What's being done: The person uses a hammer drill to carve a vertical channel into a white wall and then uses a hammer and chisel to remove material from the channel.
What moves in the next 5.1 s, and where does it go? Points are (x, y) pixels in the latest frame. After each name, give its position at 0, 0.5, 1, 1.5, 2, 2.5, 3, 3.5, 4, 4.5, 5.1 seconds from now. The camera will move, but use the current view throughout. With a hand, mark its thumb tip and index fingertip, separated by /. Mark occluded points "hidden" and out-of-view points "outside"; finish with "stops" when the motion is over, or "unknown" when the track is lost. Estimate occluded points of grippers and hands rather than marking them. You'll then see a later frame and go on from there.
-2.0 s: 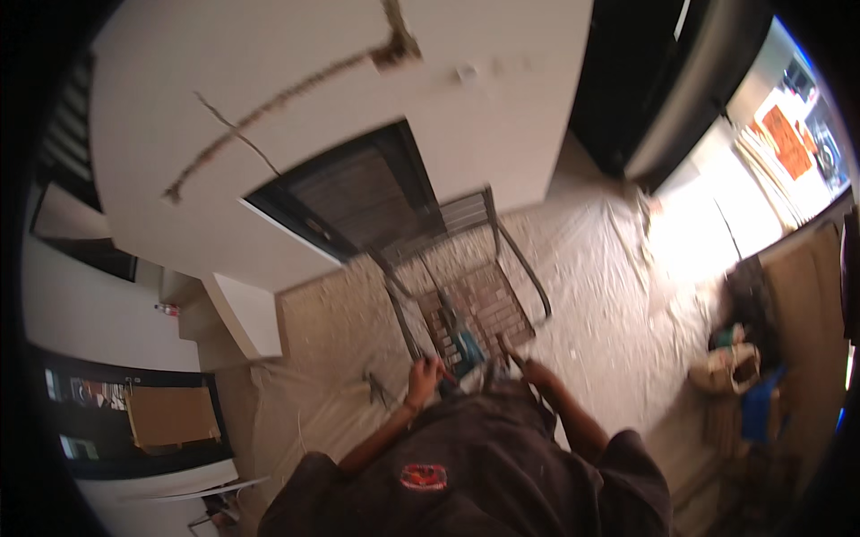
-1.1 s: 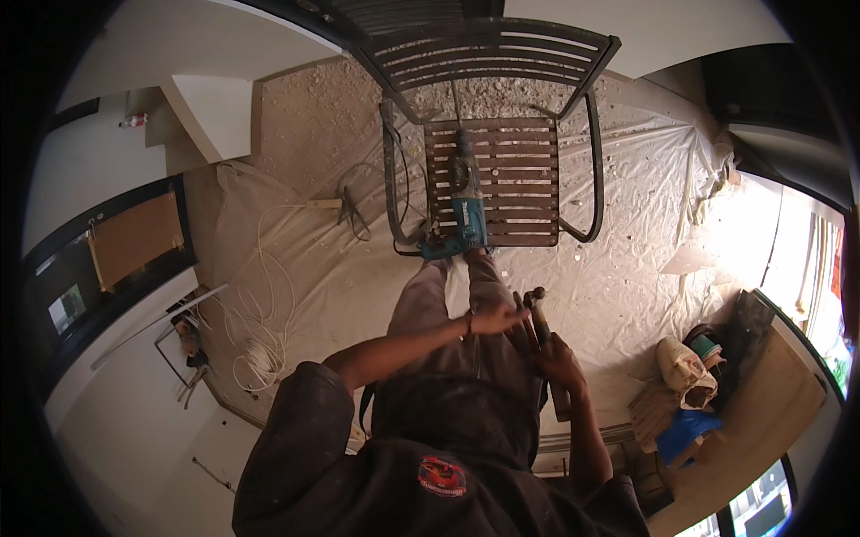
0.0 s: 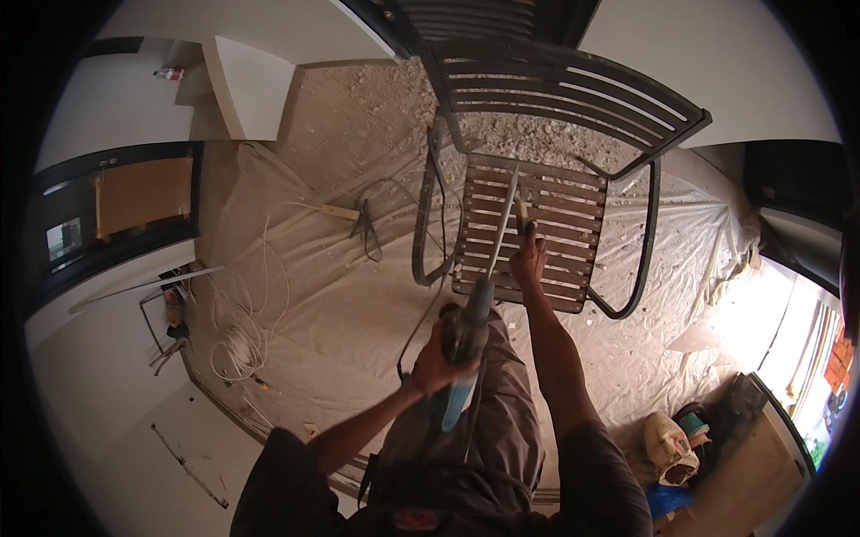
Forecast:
teal Makita hammer drill: (464, 352) (331, 441) (217, 529) hidden hidden hidden hidden hidden hidden hidden hidden
wooden-handled hammer and chisel: (524, 226) (508, 238) (495, 288) (495, 288) hidden hidden hidden hidden hidden hidden hidden
left hand: (478, 364)/(451, 316) (348, 437)/(323, 387) (207, 521)/(187, 451) unknown
right hand: (522, 253)/(534, 224) (510, 250)/(532, 223) (412, 453)/(437, 417) (279, 519)/outside unknown

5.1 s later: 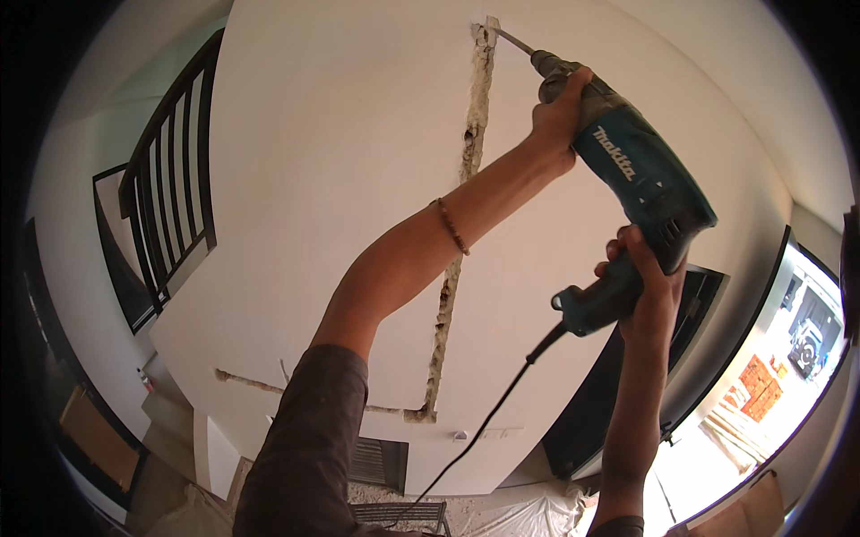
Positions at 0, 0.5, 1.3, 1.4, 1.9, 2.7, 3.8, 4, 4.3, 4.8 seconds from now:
teal Makita hammer drill: (626, 154) (614, 142) (466, 135) (460, 133) (442, 121) (586, 146) (507, 170) (467, 153) (425, 156) (437, 150)
left hand: (581, 69)/(585, 91) (580, 70)/(566, 93) (444, 46)/(490, 79) (440, 49)/(486, 80) (430, 51)/(475, 77) (555, 67)/(563, 88) (481, 75)/(514, 106) (455, 69)/(490, 101) (430, 79)/(464, 110) (431, 61)/(473, 92)
right hand: (628, 227)/(647, 210) (619, 214)/(632, 196) (418, 250)/(502, 191) (416, 247)/(497, 188) (400, 213)/(474, 158) (576, 240)/(611, 202) (480, 280)/(548, 220) (434, 256)/(508, 193) (393, 256)/(453, 199) (405, 257)/(473, 188)

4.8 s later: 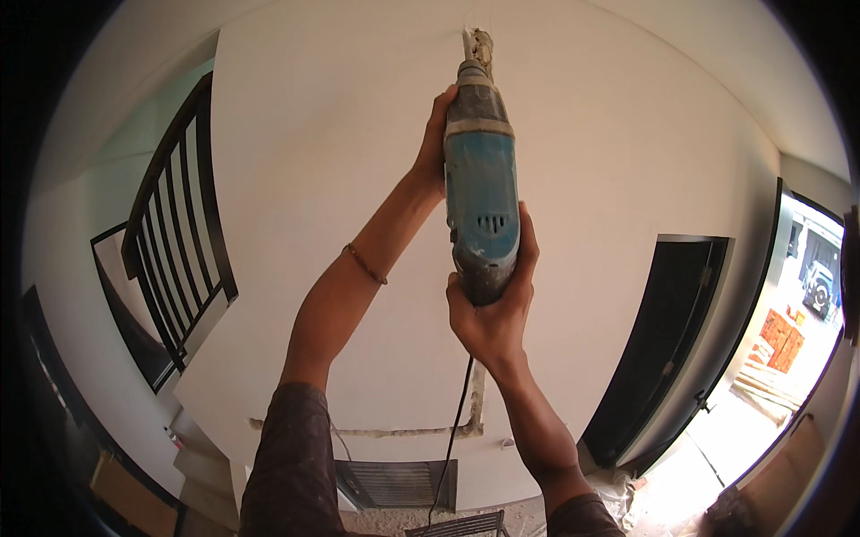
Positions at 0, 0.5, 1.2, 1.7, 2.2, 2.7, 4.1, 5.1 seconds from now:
teal Makita hammer drill: (480, 172) (458, 119) (608, 137) (609, 92) (563, 112) (467, 99) (626, 108) (454, 65)
left hand: (455, 86)/(497, 112) (440, 57)/(482, 82) (551, 54)/(572, 76) (549, 29)/(552, 46) (513, 35)/(546, 62) (447, 38)/(487, 62) (578, 35)/(576, 55) (434, 19)/(476, 42)
right hand: (468, 277)/(526, 205) (447, 223)/(498, 144) (622, 228)/(645, 180) (631, 159)/(642, 127) (573, 214)/(609, 152) (459, 202)/(509, 120) (645, 179)/(657, 144) (447, 167)/(489, 82)

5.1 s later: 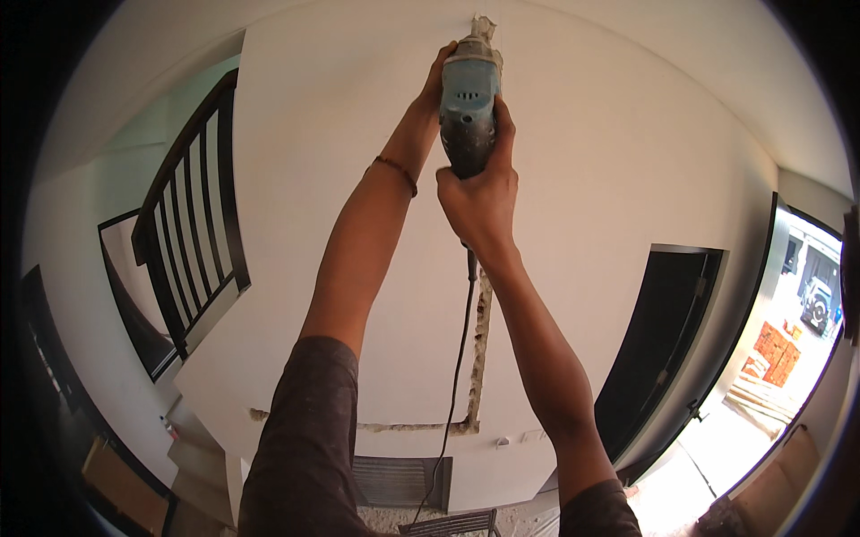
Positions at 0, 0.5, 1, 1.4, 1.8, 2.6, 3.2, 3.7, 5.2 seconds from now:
teal Makita hammer drill: (470, 87) (569, 110) (576, 75) (586, 105) (599, 86) (484, 80) (423, 65) (450, 67) (596, 75)
left hand: (453, 42)/(489, 65) (531, 44)/(554, 63) (533, 21)/(550, 36) (538, 43)/(556, 59) (548, 30)/(558, 46) (463, 37)/(500, 56) (408, 39)/(453, 56) (433, 28)/(475, 46) (553, 24)/(564, 42)
right hand: (462, 176)/(501, 106) (568, 185)/(601, 146) (585, 133)/(604, 111) (601, 170)/(619, 142) (612, 145)/(626, 126) (483, 166)/(526, 94) (398, 131)/(451, 69) (434, 151)/(484, 76) (611, 124)/(622, 104)

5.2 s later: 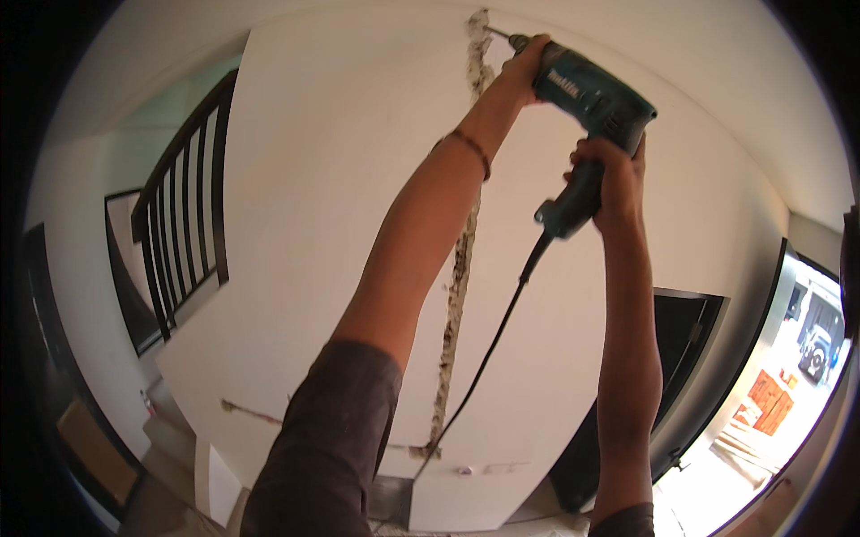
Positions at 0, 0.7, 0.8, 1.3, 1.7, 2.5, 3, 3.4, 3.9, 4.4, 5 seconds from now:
teal Makita hammer drill: (586, 91) (574, 147) (576, 137) (576, 96) (557, 101) (600, 79) (573, 79) (570, 136) (518, 117) (462, 98) (519, 53)
left hand: (548, 36)/(561, 56) (544, 70)/(564, 95) (544, 63)/(564, 87) (538, 43)/(558, 59) (526, 46)/(540, 62) (557, 28)/(565, 41) (528, 28)/(544, 42) (534, 64)/(551, 86) (498, 61)/(534, 84) (452, 47)/(491, 67) (491, 9)/(519, 21)
right hand: (588, 144)/(609, 124) (570, 231)/(602, 186) (572, 218)/(603, 175) (576, 165)/(603, 130) (553, 163)/(579, 133) (606, 143)/(625, 111) (581, 139)/(599, 109) (563, 221)/(599, 173) (500, 200)/(544, 151) (434, 181)/(490, 111) (477, 103)/(521, 72)

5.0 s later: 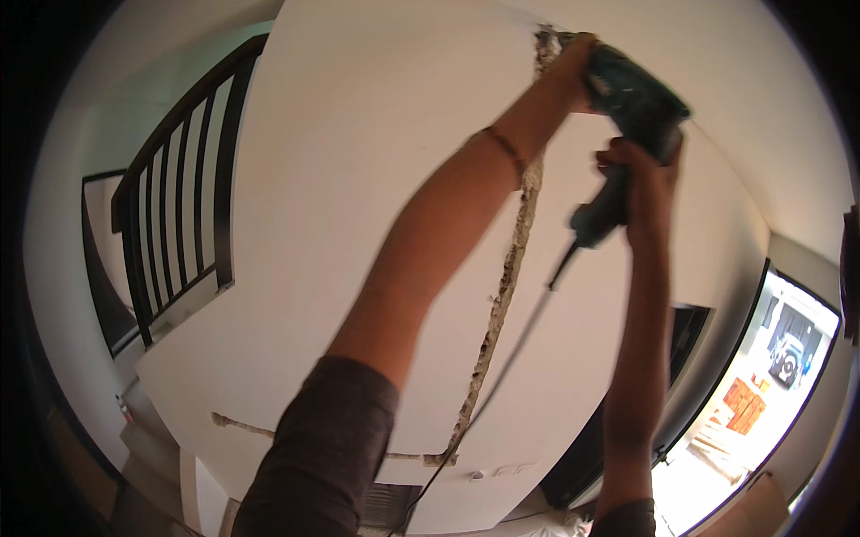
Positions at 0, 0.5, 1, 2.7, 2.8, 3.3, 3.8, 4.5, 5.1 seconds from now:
teal Makita hammer drill: (629, 91) (637, 36) (580, 149) outside outside outside (576, 455) (665, 215) (594, 194)
left hand: (590, 33)/(613, 52) outside/(601, 13) (550, 90)/(584, 109) outside outside outside/(469, 515) (585, 424)/(556, 396) (668, 157)/(621, 151) (593, 130)/(579, 136)
right hand: (616, 138)/(643, 116) (643, 74)/(653, 50) (585, 257)/(635, 173) (473, 536)/(474, 512) outside/(473, 514) (484, 532)/(482, 513) (558, 528)/(554, 514) (651, 292)/(665, 266) (568, 260)/(592, 241)

